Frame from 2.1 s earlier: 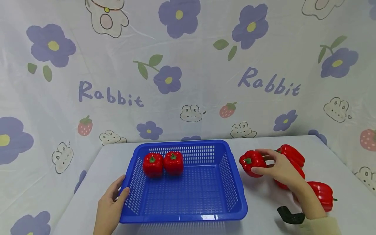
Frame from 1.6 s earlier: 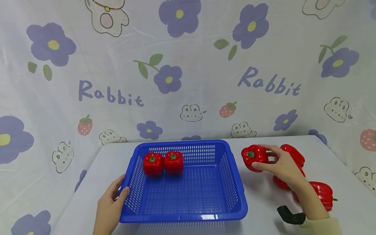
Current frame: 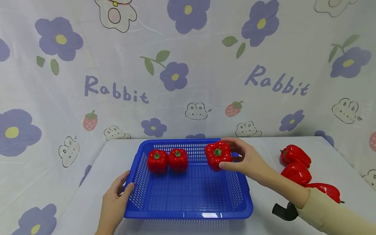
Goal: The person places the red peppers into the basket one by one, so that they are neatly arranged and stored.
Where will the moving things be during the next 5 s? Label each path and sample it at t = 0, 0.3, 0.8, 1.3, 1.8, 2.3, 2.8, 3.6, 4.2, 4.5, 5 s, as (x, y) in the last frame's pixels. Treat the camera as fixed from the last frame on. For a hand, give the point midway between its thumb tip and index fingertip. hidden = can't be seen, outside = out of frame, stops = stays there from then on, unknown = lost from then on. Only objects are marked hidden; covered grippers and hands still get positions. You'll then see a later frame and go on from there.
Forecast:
red bell pepper: (218, 155) (209, 158) (203, 158) (198, 160) stops
right hand: (221, 150) (212, 150) (205, 151) (201, 154) (201, 152) (201, 153) (201, 152) (200, 152) (201, 152) (201, 152) (212, 146)

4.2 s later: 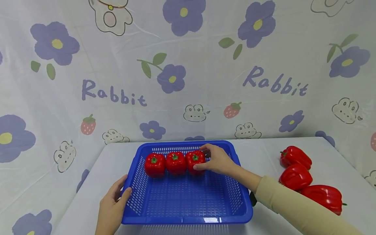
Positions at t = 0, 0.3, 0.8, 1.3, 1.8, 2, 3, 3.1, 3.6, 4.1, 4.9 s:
right hand: (199, 154) (200, 155) (210, 148) (272, 147) (306, 169) (315, 174) (317, 187) (317, 188) (318, 186) (318, 184) (312, 184)

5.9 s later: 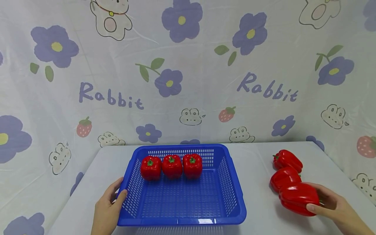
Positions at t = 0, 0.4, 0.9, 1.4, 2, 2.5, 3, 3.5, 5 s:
red bell pepper: (300, 198) (292, 198) (283, 197) (277, 192) (272, 180) (247, 172) (228, 170) (220, 170) (176, 170)
right hand: (297, 185) (290, 185) (282, 184) (277, 177) (272, 167) (250, 160) (232, 160) (223, 159) (174, 161)

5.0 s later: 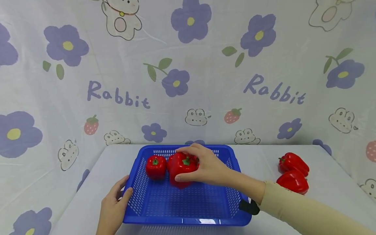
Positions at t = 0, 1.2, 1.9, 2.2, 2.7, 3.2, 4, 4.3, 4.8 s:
red bell pepper: (183, 170) (155, 179) (152, 181) (153, 185) stops
right hand: (180, 160) (156, 170) (153, 174) (155, 176) (158, 177) (156, 175) (172, 163) (202, 165) (264, 158)

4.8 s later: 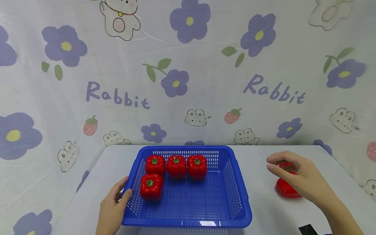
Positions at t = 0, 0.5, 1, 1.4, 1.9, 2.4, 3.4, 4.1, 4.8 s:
red bell pepper: (288, 186) (288, 186) (293, 184) (293, 185) (292, 186) (292, 188) (289, 187) (289, 182) (288, 179)
right hand: (264, 160) (280, 163) (289, 168) (289, 172) (288, 176) (287, 178) (284, 178) (284, 172) (283, 169)

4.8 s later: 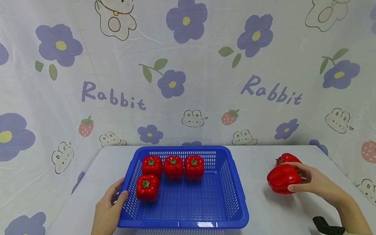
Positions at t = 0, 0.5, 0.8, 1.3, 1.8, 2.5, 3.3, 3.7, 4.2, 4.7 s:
red bell pepper: (284, 179) (278, 178) (277, 177) (274, 175) (272, 174) (264, 169) (244, 164) (224, 172) (206, 178) (195, 176)
right hand: (280, 169) (275, 169) (273, 167) (270, 166) (267, 165) (258, 160) (241, 155) (219, 163) (202, 168) (193, 167)

